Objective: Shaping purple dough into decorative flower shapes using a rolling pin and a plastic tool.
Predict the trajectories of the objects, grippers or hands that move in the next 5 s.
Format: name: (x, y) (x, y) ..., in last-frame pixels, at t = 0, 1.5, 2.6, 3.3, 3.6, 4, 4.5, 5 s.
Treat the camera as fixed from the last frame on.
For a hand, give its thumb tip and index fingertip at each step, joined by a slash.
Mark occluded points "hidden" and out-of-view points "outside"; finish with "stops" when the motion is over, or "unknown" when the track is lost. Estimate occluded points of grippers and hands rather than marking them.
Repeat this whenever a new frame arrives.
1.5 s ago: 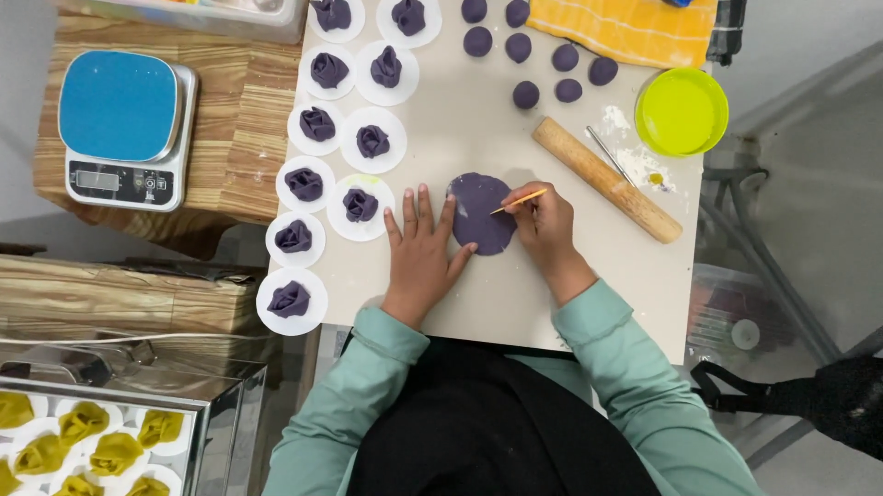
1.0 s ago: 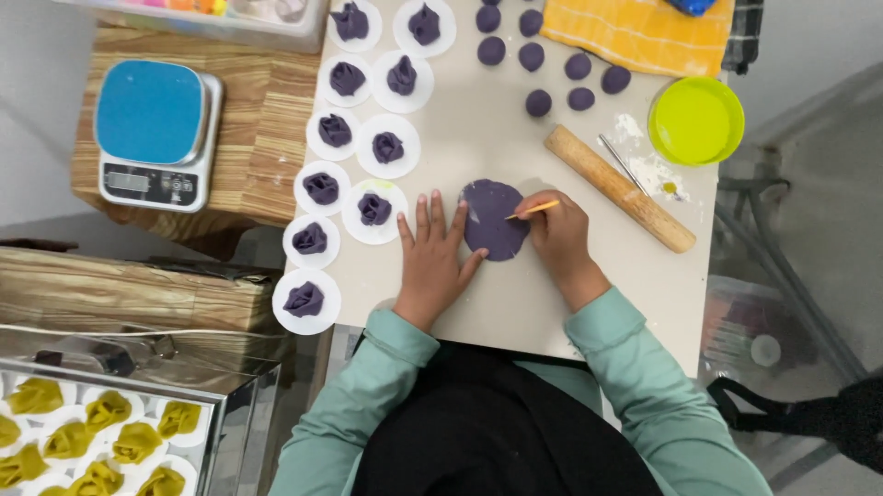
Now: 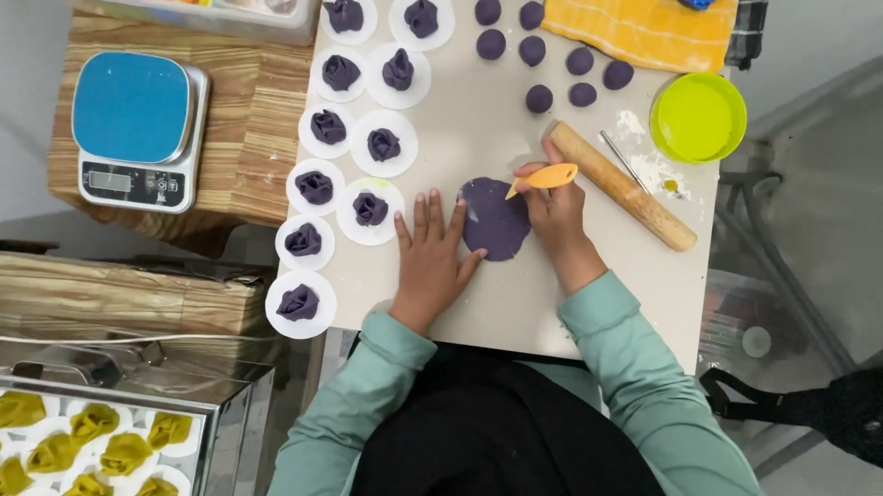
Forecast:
orange plastic scraper: (545, 178) (522, 151) (531, 165) (505, 189) (517, 193) (497, 201) (467, 186) (487, 194)
left hand: (487, 250)/(461, 202) (488, 252)/(462, 204) (488, 251)/(464, 204) (488, 226)/(484, 210) (494, 190)/(494, 165) (492, 197)/(495, 167) (491, 193)/(481, 185) (501, 200)/(489, 186)
right hand: (524, 181)/(551, 140) (500, 160)/(504, 151) (509, 170)/(521, 148) (494, 186)/(497, 173) (502, 189)/(499, 175) (492, 199)/(487, 182) (534, 159)/(532, 137) (533, 147)/(527, 136)

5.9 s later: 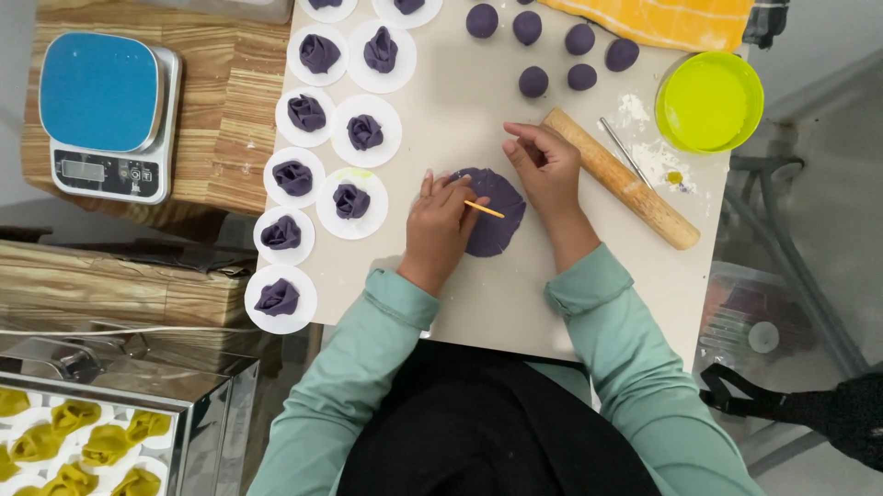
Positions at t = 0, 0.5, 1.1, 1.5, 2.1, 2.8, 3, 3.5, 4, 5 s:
orange plastic scraper: (481, 208) (447, 190) (421, 189) (412, 184) (451, 218) (468, 219) (467, 229) (440, 241) (456, 111) (442, 129)
left hand: (486, 199)/(473, 199) (462, 190)/(451, 192) (441, 198)/(435, 201) (422, 205)/(435, 204) (464, 233)/(461, 226) (468, 233)/(466, 227) (469, 236)/(467, 227) (439, 264)/(442, 258) (434, 154)/(436, 118) (469, 180)/(468, 179)
right hand: (504, 141)/(506, 127) (504, 144)/(506, 131) (506, 141)/(507, 129) (507, 142)/(507, 130) (508, 141)/(506, 131) (506, 141)/(504, 131) (507, 143)/(503, 132) (504, 141)/(502, 131) (507, 142)/(504, 129) (491, 147)/(486, 137)

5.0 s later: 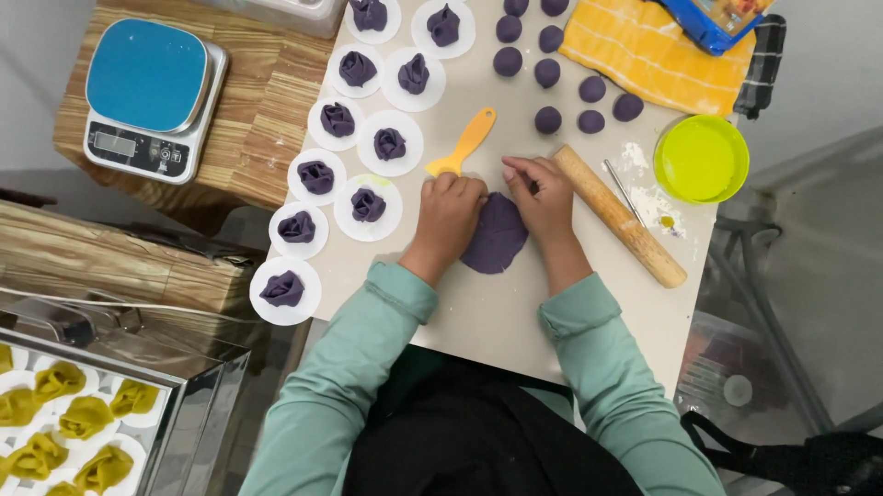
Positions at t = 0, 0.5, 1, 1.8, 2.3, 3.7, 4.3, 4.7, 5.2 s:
left hand: (482, 198)/(481, 196) (486, 201)/(483, 189) (476, 209)/(480, 203) (475, 221)/(481, 207) (477, 232)/(472, 227) (476, 239)/(471, 233) (482, 238)/(475, 221) (479, 232)/(477, 222) (477, 228)/(481, 222)
right hand: (508, 169)/(503, 159) (487, 201)/(490, 199) (483, 210)/(487, 203) (487, 213)/(487, 204) (488, 210)/(486, 190) (488, 224)/(490, 215) (489, 222)/(491, 211) (493, 216)/(498, 214) (493, 218)/(505, 224)

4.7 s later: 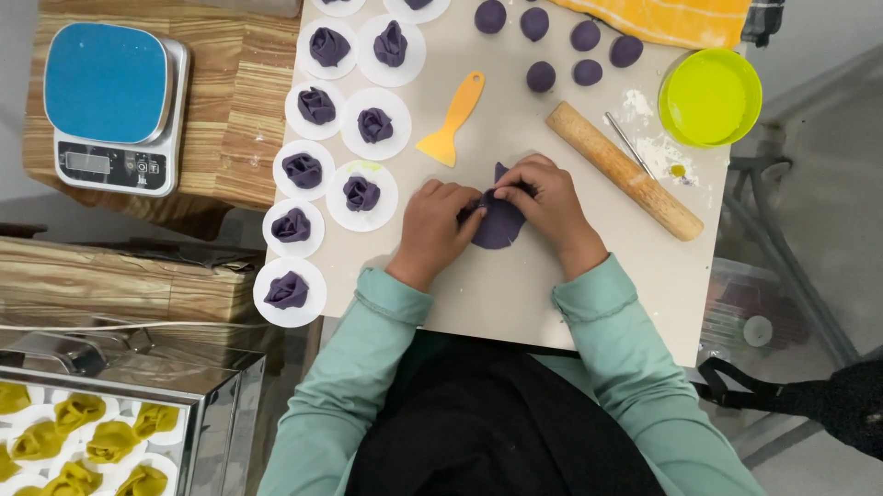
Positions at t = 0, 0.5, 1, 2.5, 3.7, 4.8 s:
left hand: (481, 209)/(477, 198) (478, 204)/(482, 198) (479, 205)/(480, 197) (469, 198)/(468, 199) (482, 215)/(478, 213) (484, 219)/(485, 219)
right hand: (494, 189)/(498, 187) (494, 192)/(506, 197) (497, 197)/(509, 187) (502, 202)/(512, 195) (491, 235)/(504, 230) (502, 226)/(507, 222)

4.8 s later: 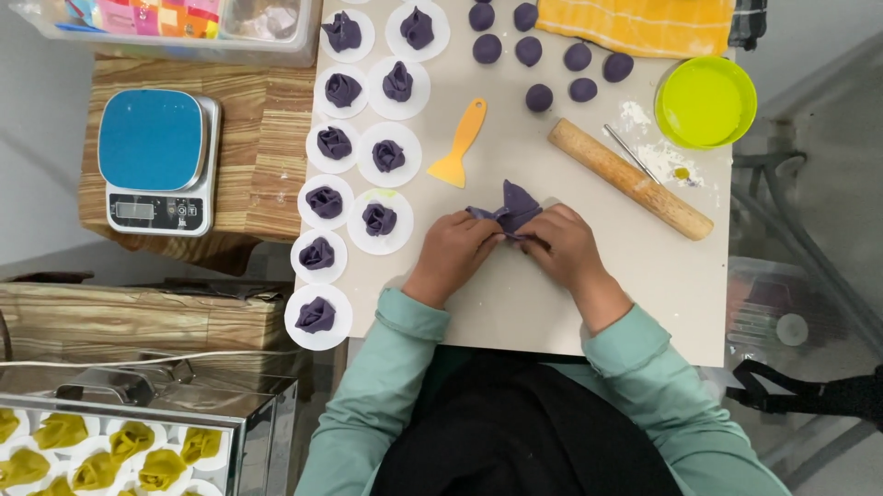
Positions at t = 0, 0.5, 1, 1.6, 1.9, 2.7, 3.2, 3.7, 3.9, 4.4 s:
left hand: (497, 233)/(497, 232) (486, 256)/(485, 229) (488, 237)/(490, 233) (486, 226)/(483, 223) (482, 225)/(484, 221) (485, 228)/(486, 226) (492, 237)/(491, 229) (495, 241)/(490, 230) (506, 238)/(493, 223) (503, 172)/(504, 164)
right hand: (515, 239)/(519, 234) (512, 245)/(508, 239) (513, 235)/(513, 233) (523, 222)/(520, 222) (517, 224)/(517, 225) (518, 225)/(512, 219) (518, 232)/(509, 218) (519, 232)/(518, 204) (521, 225)/(526, 198) (522, 196)/(528, 190)

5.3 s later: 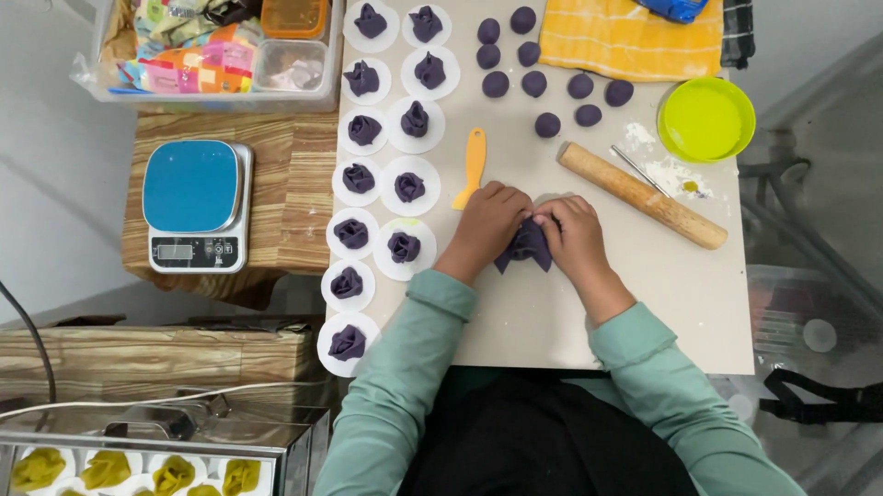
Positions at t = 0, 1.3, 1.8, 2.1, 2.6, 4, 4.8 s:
left hand: (528, 212)/(527, 212) (518, 227)/(527, 225) (510, 234)/(518, 231) (508, 237)/(515, 233) (509, 234)/(513, 233) (493, 225)/(496, 220) (500, 235)/(504, 217)
right hand: (538, 216)/(537, 213) (542, 244)/(538, 233) (546, 251)/(546, 235) (546, 255)/(539, 236) (538, 255)/(537, 234) (559, 228)/(577, 198) (522, 200)/(518, 185)

